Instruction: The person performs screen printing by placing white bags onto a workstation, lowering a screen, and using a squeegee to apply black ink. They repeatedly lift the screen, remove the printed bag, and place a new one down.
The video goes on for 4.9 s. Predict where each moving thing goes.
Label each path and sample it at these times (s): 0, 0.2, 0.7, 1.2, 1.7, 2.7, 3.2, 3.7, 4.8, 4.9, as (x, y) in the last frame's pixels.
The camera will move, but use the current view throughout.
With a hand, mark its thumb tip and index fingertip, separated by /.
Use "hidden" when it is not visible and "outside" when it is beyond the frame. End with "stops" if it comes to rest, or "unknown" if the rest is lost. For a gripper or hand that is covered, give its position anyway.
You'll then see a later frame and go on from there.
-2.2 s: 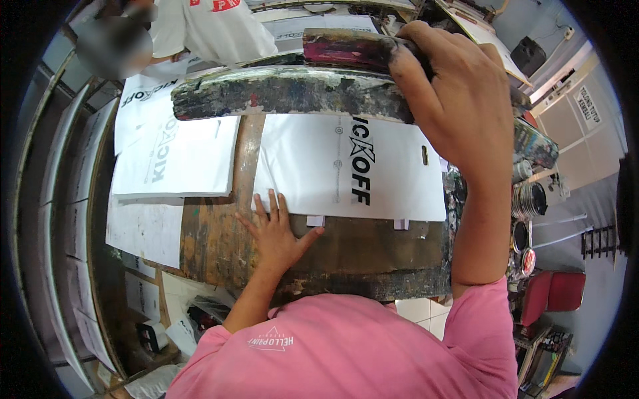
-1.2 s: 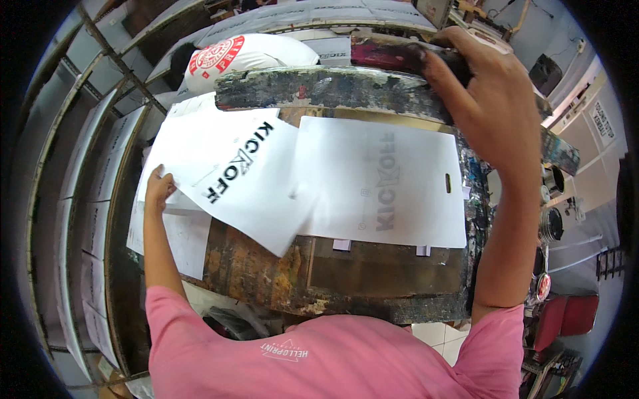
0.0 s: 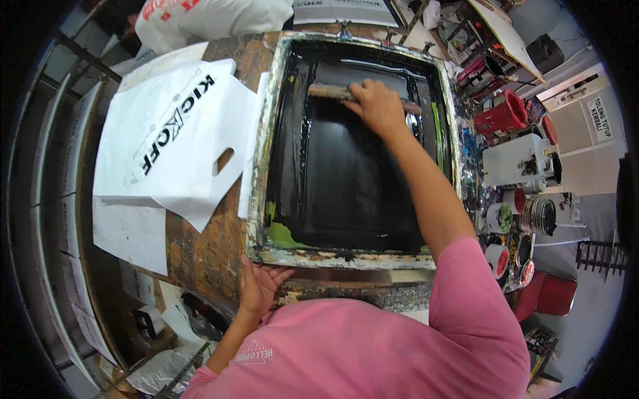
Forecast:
ink-stained screen printing frame: (354, 150) (360, 149) (364, 162) (369, 136) (354, 8) (357, 149) (359, 148) (357, 145) (403, 70) (405, 64)
wooden squeegee: (363, 99) (369, 171) (373, 239) (413, 84) (411, 123) (405, 172) (360, 227) (368, 83) (446, 3) outside
white KICKOFF bag: (357, 171) (357, 171) (357, 171) (357, 171) (358, 148) (176, 134) stops
left hand: (240, 254)/(272, 244) (242, 249)/(275, 240) (240, 245)/(275, 233) (307, 227)/(270, 188) (309, 172)/(288, 145) (201, 290)/(236, 200) (232, 251)/(272, 241) (229, 253)/(269, 243) (317, 237)/(278, 194) (317, 234)/(279, 192)
right hand: (346, 106)/(354, 94) (355, 183)/(358, 163) (356, 247)/(368, 229) (447, 121)/(485, 103) unknown

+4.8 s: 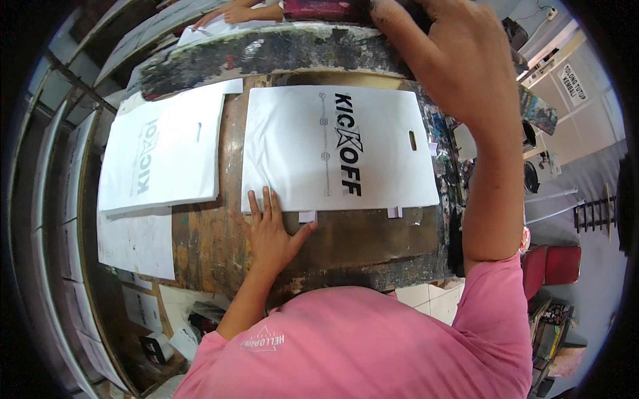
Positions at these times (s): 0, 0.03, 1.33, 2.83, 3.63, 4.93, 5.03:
ink-stained screen printing frame: (339, 50) (339, 46) (337, 132) (346, 149) (311, 27) (318, 145) (326, 145)
wooden squeegee: (354, 8) (350, 5) (361, 188) (365, 215) hidden (362, 202) (361, 215)
white KICKOFF bag: hidden hidden hidden hidden (336, 146) (168, 160) (168, 160)
left hand: (312, 224)/(273, 190) (312, 221)/(273, 188) (201, 248)/(255, 214) (224, 239)/(266, 227) (317, 195)/(285, 164) (220, 237)/(265, 207) (232, 235)/(274, 222)
right hand: (383, 4)/(409, 20) outside/(409, 21) (371, 192)/(362, 166) (349, 222)/(361, 206) outside (368, 210)/(366, 182) (356, 229)/(355, 206)

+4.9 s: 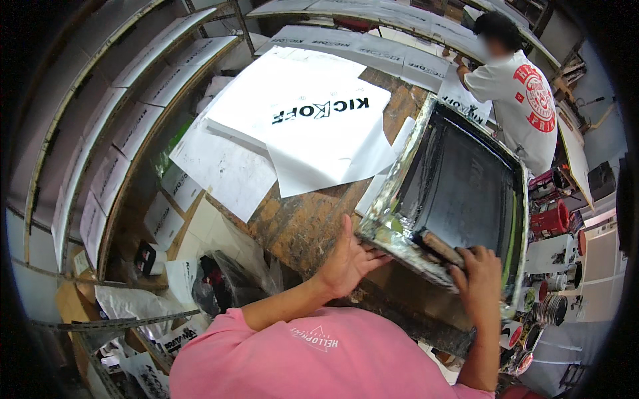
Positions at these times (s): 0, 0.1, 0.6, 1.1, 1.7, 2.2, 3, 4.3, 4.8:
ink-stained screen printing frame: (457, 199) (454, 202) (443, 200) (449, 203) (505, 198) (537, 157) (506, 122) (443, 204) (454, 210)
wooden squeegee: (455, 259) (444, 270) (457, 209) (464, 188) (519, 195) (534, 169) (553, 126) (463, 155) (433, 264)
white KICKOFF bag: hidden hidden hidden hidden (445, 216) (445, 216) (361, 162) (313, 124) (313, 124)
left hand: (347, 220)/(384, 220) (341, 224)/(372, 235) (335, 242)/(353, 247) (332, 237)/(361, 242) (364, 226)/(412, 200) (403, 255)/(389, 213) (279, 139)/(272, 116) (325, 236)/(344, 253) (332, 230)/(355, 244)
right hand: (456, 268)/(466, 246) (434, 278)/(443, 260) (451, 215)/(456, 197) (462, 194)/(466, 189) (519, 211)/(534, 205) (572, 140)/(569, 170) (568, 143)/(571, 139) (453, 153)/(459, 145) (419, 265)/(431, 249)

